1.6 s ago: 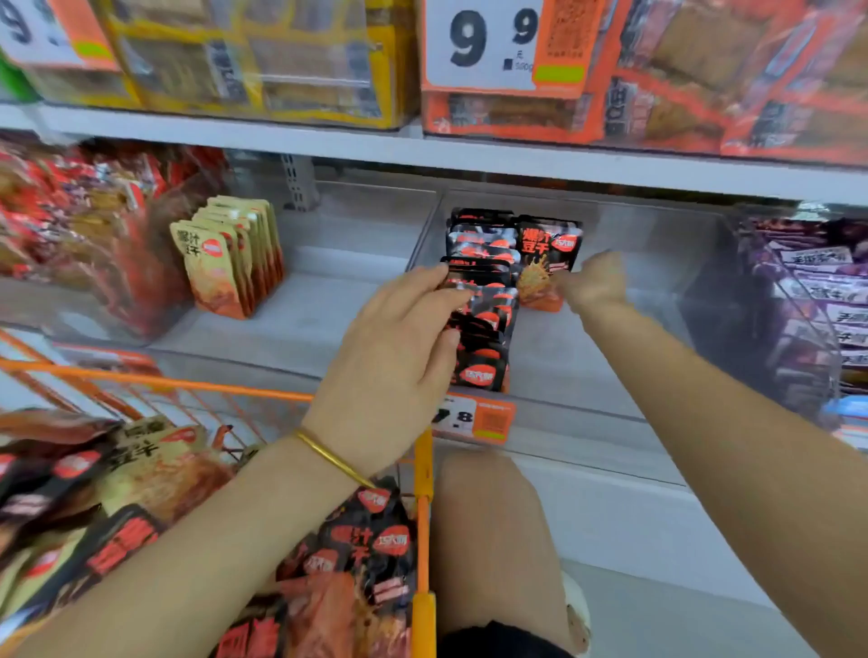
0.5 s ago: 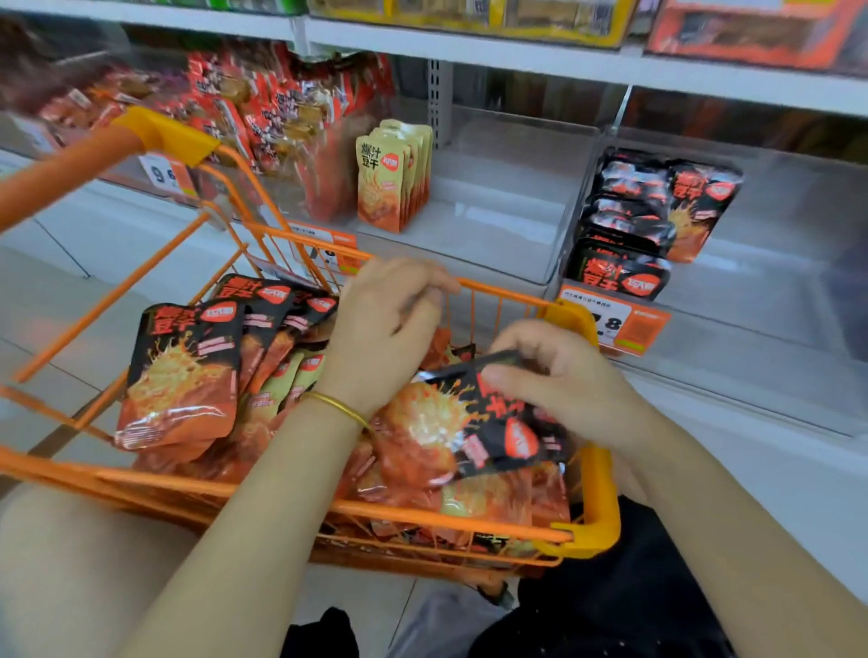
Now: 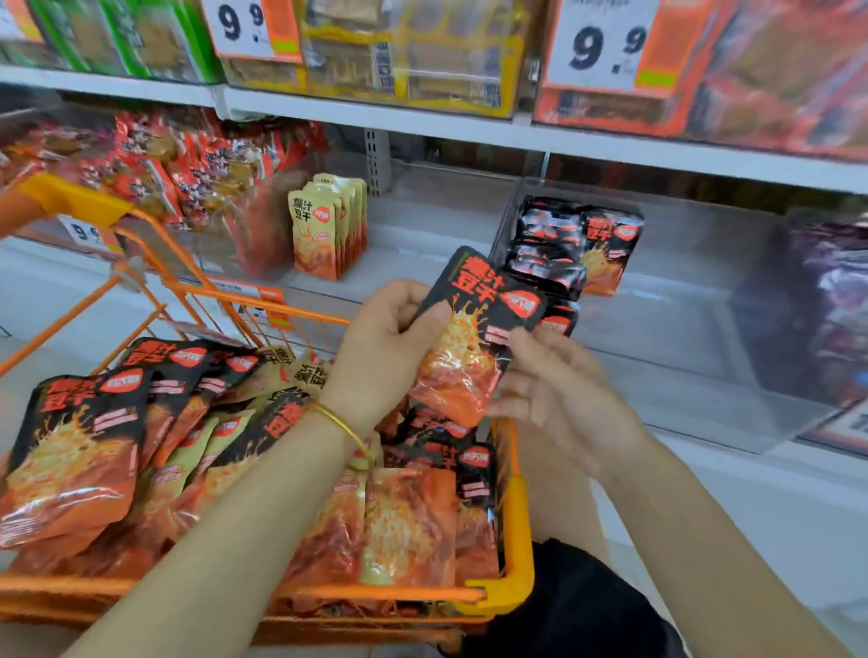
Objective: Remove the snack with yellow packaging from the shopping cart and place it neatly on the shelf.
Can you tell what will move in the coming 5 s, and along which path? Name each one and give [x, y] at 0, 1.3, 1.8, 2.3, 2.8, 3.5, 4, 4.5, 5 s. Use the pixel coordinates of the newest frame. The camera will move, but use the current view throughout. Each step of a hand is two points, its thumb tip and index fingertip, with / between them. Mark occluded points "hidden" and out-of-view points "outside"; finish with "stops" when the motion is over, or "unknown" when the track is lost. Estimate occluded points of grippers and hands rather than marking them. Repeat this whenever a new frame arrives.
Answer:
black snack packet: [471, 336] [604, 258] [617, 249] stops
yellow snack packet: [369, 368] [369, 368] [369, 368] [335, 359] [290, 268] [314, 235] [299, 233] [285, 234] [285, 234]
yellow snack packet: hidden hidden hidden hidden [305, 397] [305, 397] [305, 397] [282, 395] [294, 335]
left hand: [445, 305]/[446, 314] [555, 309]/[542, 278] [346, 308]/[361, 298] [323, 323]/[319, 317] [262, 240]/[248, 215] [301, 288]/[298, 285] [265, 274]/[279, 258] [271, 282]/[271, 274] [266, 266]/[268, 267]
right hand: [508, 332]/[478, 340] [613, 260]/[641, 265] [417, 332]/[412, 316] [367, 363]/[368, 358] [307, 256]/[331, 265] [317, 248]/[334, 247] [319, 237]/[325, 229] [268, 370]/[291, 336] [320, 300]/[302, 271]

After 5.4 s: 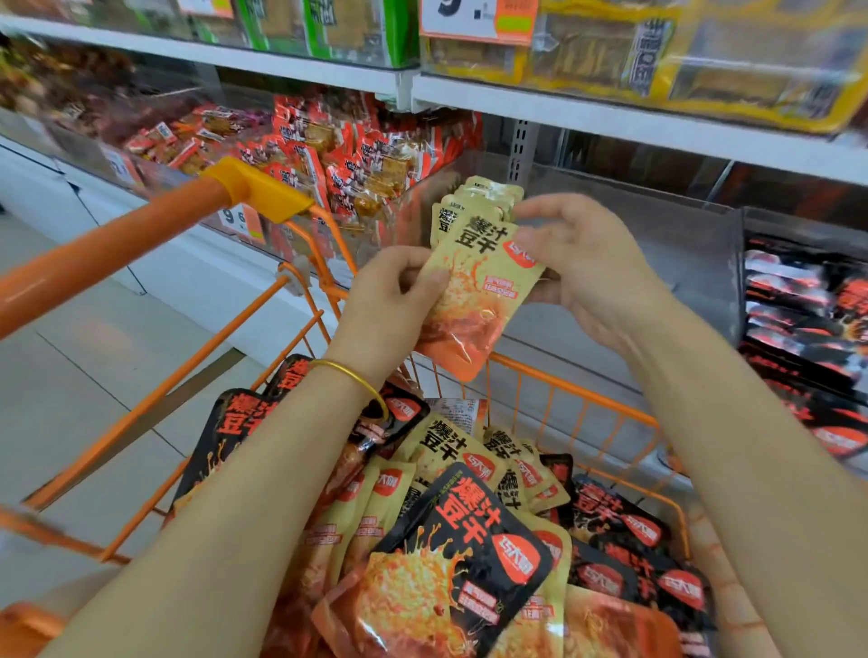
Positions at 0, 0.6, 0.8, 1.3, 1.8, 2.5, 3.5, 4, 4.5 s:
yellow snack packet: [477, 294] [461, 258] [457, 254] [454, 256] [456, 257] [456, 257] hidden hidden hidden
yellow snack packet: [448, 450] [448, 450] [448, 450] [448, 450] [438, 446] [481, 301] [450, 259] stops
yellow snack packet: [461, 414] [461, 414] [461, 414] [461, 414] [461, 414] [461, 414] [461, 414] [431, 441] [493, 441]
left hand: [438, 264]/[444, 258] [446, 315]/[421, 264] [446, 315]/[424, 270] [442, 315]/[422, 271] [438, 319]/[435, 286] [445, 269]/[447, 309] [438, 320]/[419, 280] [427, 310]/[417, 284] [429, 301]/[425, 282]
right hand: [511, 231]/[511, 217] [463, 268]/[479, 267] [458, 261]/[482, 250] [454, 265]/[482, 251] [437, 462]/[468, 431] [477, 306]/[479, 294] [457, 264]/[473, 265] [461, 427]/[415, 406] [510, 400]/[468, 397]

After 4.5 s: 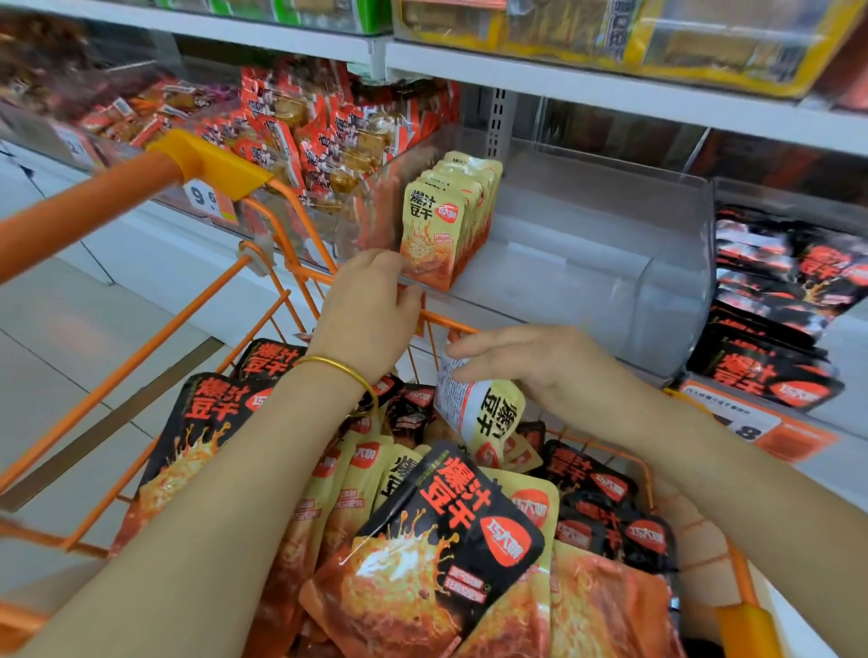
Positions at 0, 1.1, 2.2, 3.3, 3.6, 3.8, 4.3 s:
yellow snack packet: [477, 407] [445, 241] [427, 225] [427, 225] hidden hidden hidden
yellow snack packet: hidden [461, 445] [461, 445] [485, 308] [447, 266] [466, 203] [421, 235]
left hand: [410, 275]/[405, 257] [419, 296]/[410, 254] [420, 298]/[414, 272] [473, 283]/[459, 295] [429, 241]/[415, 283] [418, 286]/[391, 252] [427, 295]/[402, 248]
right hand: [493, 370]/[452, 368] [454, 257]/[457, 250] [470, 304]/[466, 291] [472, 259]/[485, 243] [446, 255]/[436, 252] [465, 195]/[471, 198] [423, 239]/[446, 250]

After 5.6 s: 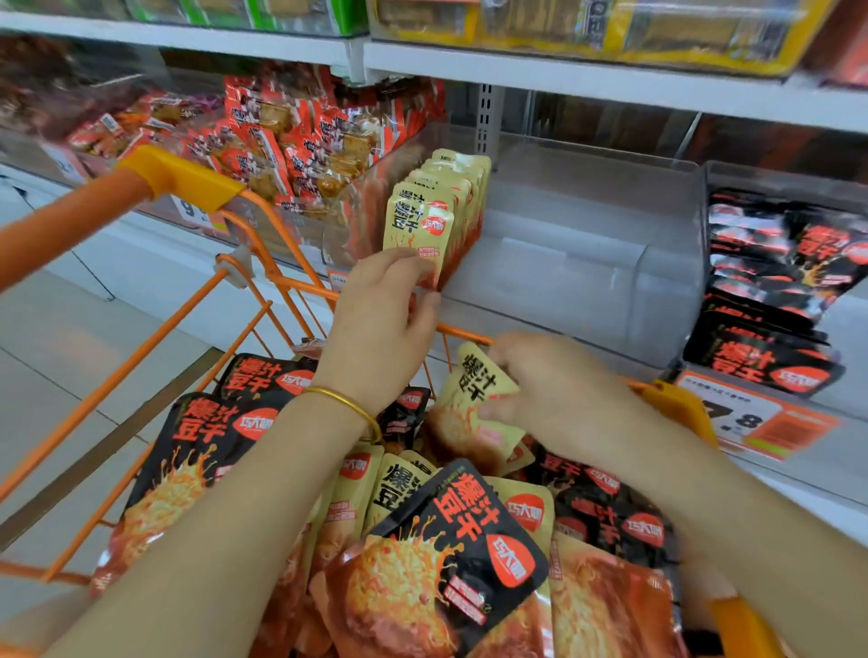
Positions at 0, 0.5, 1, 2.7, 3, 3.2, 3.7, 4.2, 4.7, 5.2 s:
yellow snack packet: [477, 407] [437, 274] [416, 244] [404, 242] [404, 242] [404, 242] [404, 242] [404, 242] hidden hidden
yellow snack packet: hidden [474, 444] [474, 444] hidden [468, 424] [465, 426] [449, 404] [446, 334] [410, 252] [401, 246]
left hand: [433, 292]/[431, 271] [419, 242]/[417, 258] [424, 304]/[403, 254] [435, 301]/[429, 286] [445, 274]/[455, 264] [448, 279]/[463, 269] [444, 287]/[461, 297] [420, 249]/[420, 270] [431, 304]/[416, 261] [428, 301]/[416, 259]
right hand: [463, 404]/[481, 374] [441, 278]/[445, 271] [412, 264]/[434, 255] unknown

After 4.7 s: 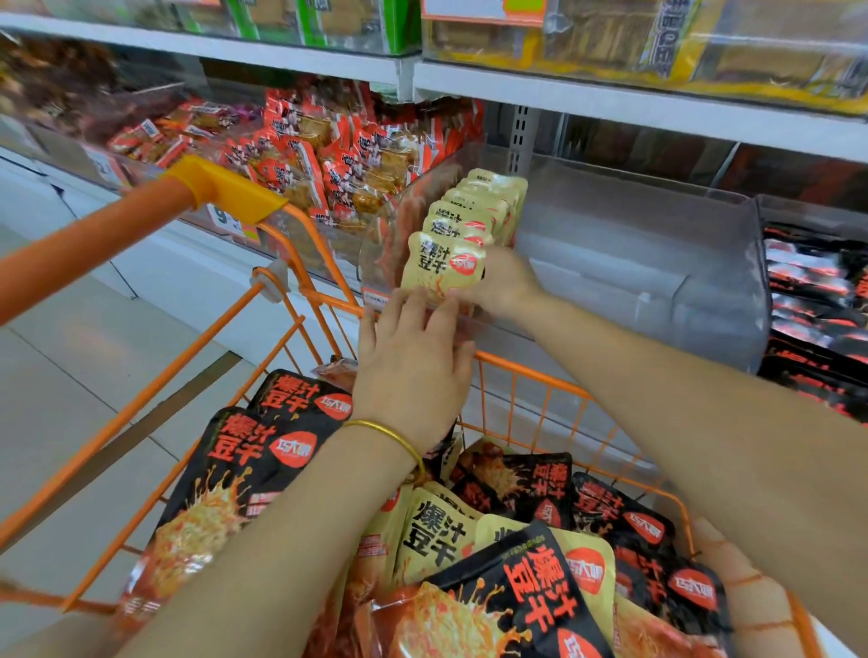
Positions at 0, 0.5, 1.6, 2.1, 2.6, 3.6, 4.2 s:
yellow snack packet: [576, 567] [576, 567] [576, 567] [572, 498] [525, 324] [434, 263] [449, 265]
yellow snack packet: [658, 635] [658, 635] [658, 635] [658, 635] [658, 635] [658, 635] outside
left hand: [470, 329]/[454, 283] [469, 327]/[455, 281] [468, 333]/[456, 307] [501, 316]/[505, 307] [490, 289]/[468, 249] [468, 336]/[439, 289] [466, 331]/[500, 301]
right hand: [443, 291]/[453, 263] [439, 288]/[449, 292] [522, 395]/[531, 403] [560, 413]/[580, 424] [533, 308]/[529, 310] [437, 294]/[453, 275] [553, 561]/[560, 544]

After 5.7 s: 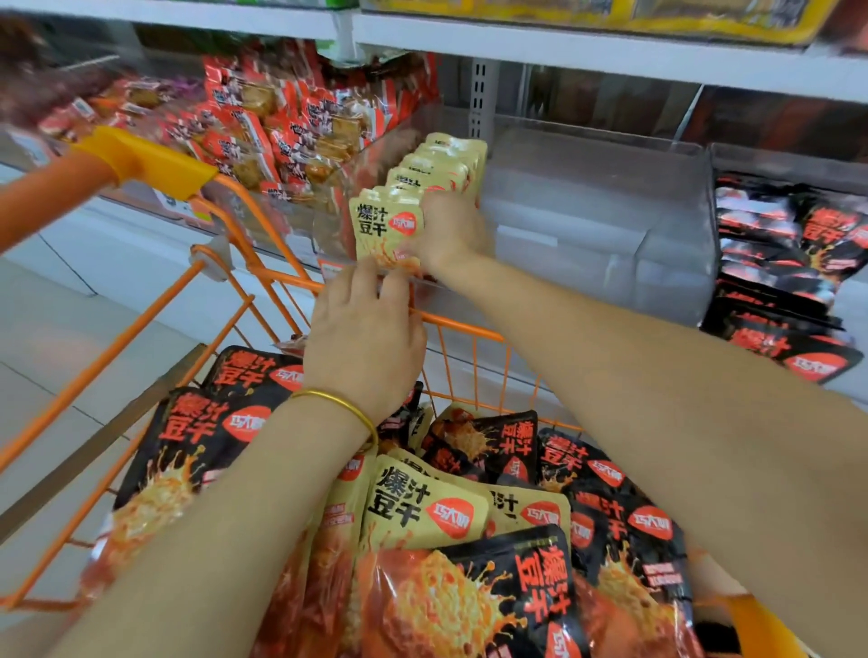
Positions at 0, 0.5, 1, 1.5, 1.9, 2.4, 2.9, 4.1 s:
yellow snack packet: [423, 507] [423, 507] [417, 508] [470, 325] [434, 173] [377, 244] [350, 237] [350, 237]
yellow snack packet: hidden hidden hidden [423, 504] [423, 504] [423, 504] [423, 504] [408, 197]
left hand: [415, 310]/[392, 278] [408, 308]/[392, 271] [409, 293]/[415, 264] [468, 269]/[434, 313] [382, 277]/[364, 255] [387, 289]/[365, 281] [407, 279]/[393, 267] [382, 287]/[357, 277]
right hand: [398, 236]/[413, 222] [429, 243]/[442, 222] [419, 522]/[427, 479] [482, 278]/[481, 284] [446, 173]/[449, 169] [379, 248]/[394, 234] [427, 274]/[443, 276] [418, 197]/[421, 181]

